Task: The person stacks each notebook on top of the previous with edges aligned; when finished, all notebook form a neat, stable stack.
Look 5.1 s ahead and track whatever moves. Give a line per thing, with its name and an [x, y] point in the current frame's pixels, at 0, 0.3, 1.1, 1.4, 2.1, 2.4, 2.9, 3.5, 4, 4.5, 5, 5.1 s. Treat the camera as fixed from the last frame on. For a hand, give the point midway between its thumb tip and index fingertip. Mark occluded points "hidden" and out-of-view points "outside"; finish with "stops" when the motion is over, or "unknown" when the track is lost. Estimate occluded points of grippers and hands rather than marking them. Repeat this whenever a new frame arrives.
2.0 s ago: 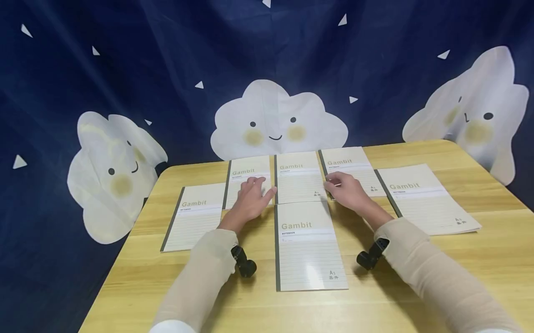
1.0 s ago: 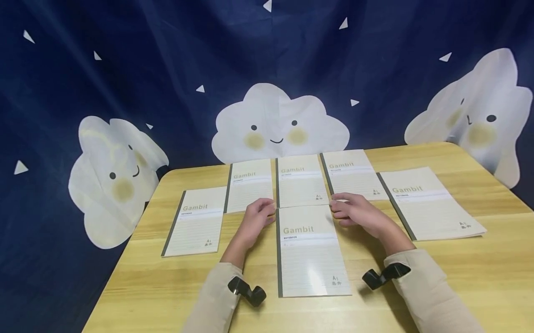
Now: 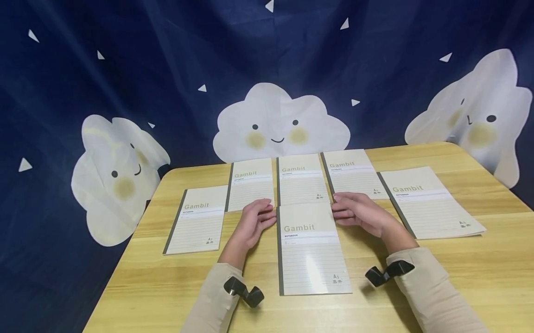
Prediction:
cream Gambit notebook: [312, 246] [312, 245] [312, 240] [312, 239] [310, 230] [310, 227] [309, 220] [308, 216] [306, 209] [306, 204] [306, 198] [306, 197]

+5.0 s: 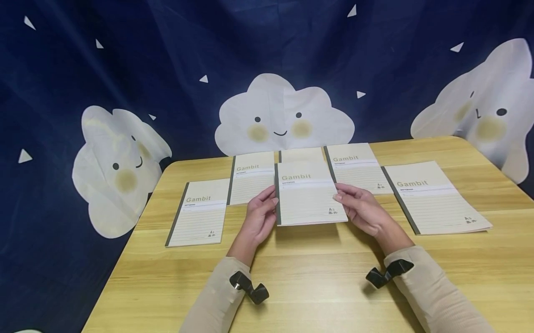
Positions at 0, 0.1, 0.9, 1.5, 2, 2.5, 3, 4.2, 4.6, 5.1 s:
cream Gambit notebook: [309, 192] [309, 191] [310, 187] [308, 177] [306, 174] stops
left hand: [277, 194] [277, 193] [279, 192] [282, 188] [285, 190] [284, 188] [286, 189] [291, 184] [323, 178] [376, 195]
right hand: [334, 191] [335, 192] [335, 190] [331, 178] [327, 177] [326, 185] [322, 182] [327, 174] [354, 171] [397, 174]

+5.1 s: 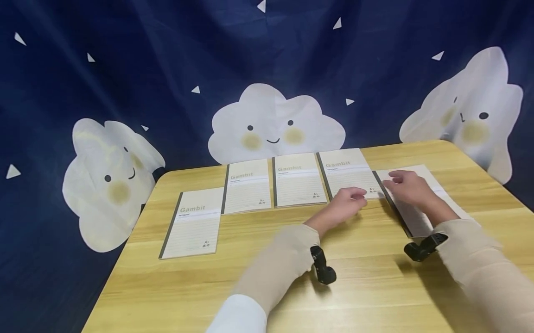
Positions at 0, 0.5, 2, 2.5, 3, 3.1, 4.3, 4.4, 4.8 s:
cream Gambit notebook: [422, 200] [422, 200] [421, 200] [418, 195] [397, 187] [390, 186] [323, 180] [318, 180] [311, 180]
left hand: [368, 198] [395, 204] [392, 201] [387, 201] [364, 196] [357, 196] [294, 191] [291, 191] [284, 191]
right hand: [387, 177] [435, 184] unknown

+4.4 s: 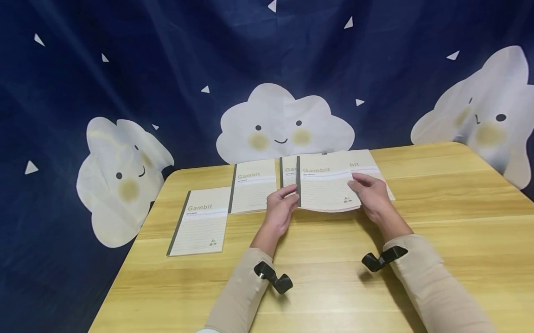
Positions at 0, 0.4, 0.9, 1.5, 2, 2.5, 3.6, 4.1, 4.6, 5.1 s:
cream Gambit notebook: [326, 181] [318, 181] [311, 179] [307, 179] stops
left hand: [298, 192] [291, 191] [285, 191] [280, 190] [281, 188] [285, 188] [285, 188] [285, 190] [278, 187] [227, 183]
right hand: [350, 178] [342, 179] [337, 183] [332, 187] [330, 188] [329, 189] [326, 191] [328, 191] [325, 183] [290, 190]

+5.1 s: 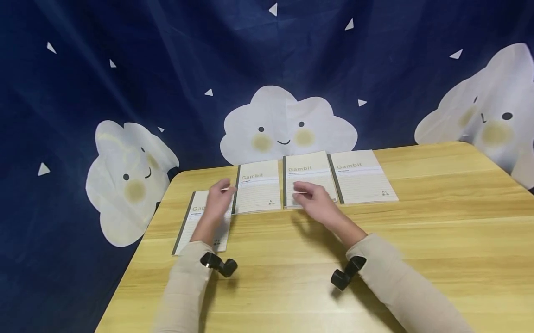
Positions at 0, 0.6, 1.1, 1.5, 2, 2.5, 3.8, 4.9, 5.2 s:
cream Gambit notebook: [205, 221] [205, 221] [206, 219] [206, 219] [205, 219] [205, 220] [225, 207] [270, 190] [284, 187]
left hand: [230, 183] [186, 202] [183, 204] [184, 203] [184, 203] [182, 204] [199, 192] [238, 186] [251, 187]
right hand: [292, 190] [246, 214] [229, 215] [223, 214] [223, 213] [223, 212] [249, 201] [293, 188] [308, 186]

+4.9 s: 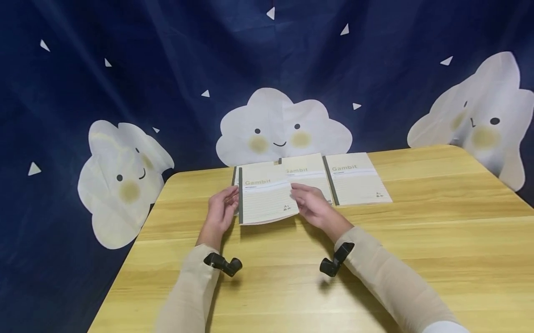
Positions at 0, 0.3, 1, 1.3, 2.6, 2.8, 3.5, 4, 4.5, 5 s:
cream Gambit notebook: [266, 191] [280, 188] [300, 181] stops
left hand: [234, 187] [247, 188] [268, 187] [269, 187] [278, 191] [277, 192] stops
right hand: [290, 189] [304, 187] [326, 182] [327, 182] [329, 185] [329, 185] [330, 186] stops

